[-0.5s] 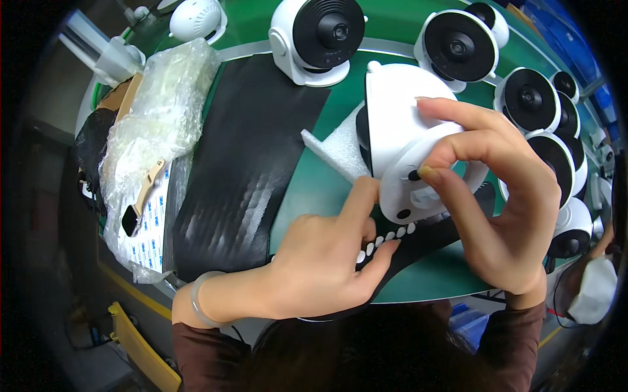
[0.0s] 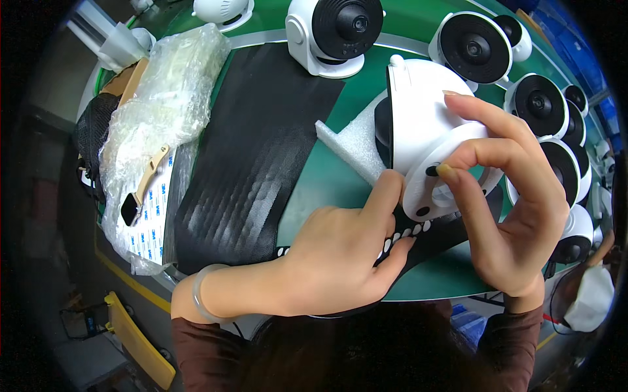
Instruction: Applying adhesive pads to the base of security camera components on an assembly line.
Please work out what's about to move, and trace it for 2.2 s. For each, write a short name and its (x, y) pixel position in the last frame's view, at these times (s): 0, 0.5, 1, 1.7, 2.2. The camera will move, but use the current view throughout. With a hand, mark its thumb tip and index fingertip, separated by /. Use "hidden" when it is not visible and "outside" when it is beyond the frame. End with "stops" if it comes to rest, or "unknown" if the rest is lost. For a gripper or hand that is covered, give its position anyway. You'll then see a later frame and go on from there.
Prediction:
white security camera with black face: (437, 133) (435, 135) (448, 140) outside outside
left hand: (400, 246)/(395, 191) (399, 245)/(394, 190) (403, 247)/(395, 180) (410, 274)/(385, 267) (407, 283)/(386, 279)
right hand: (462, 174)/(464, 167) (462, 176)/(462, 174) (460, 163)/(465, 140) unknown

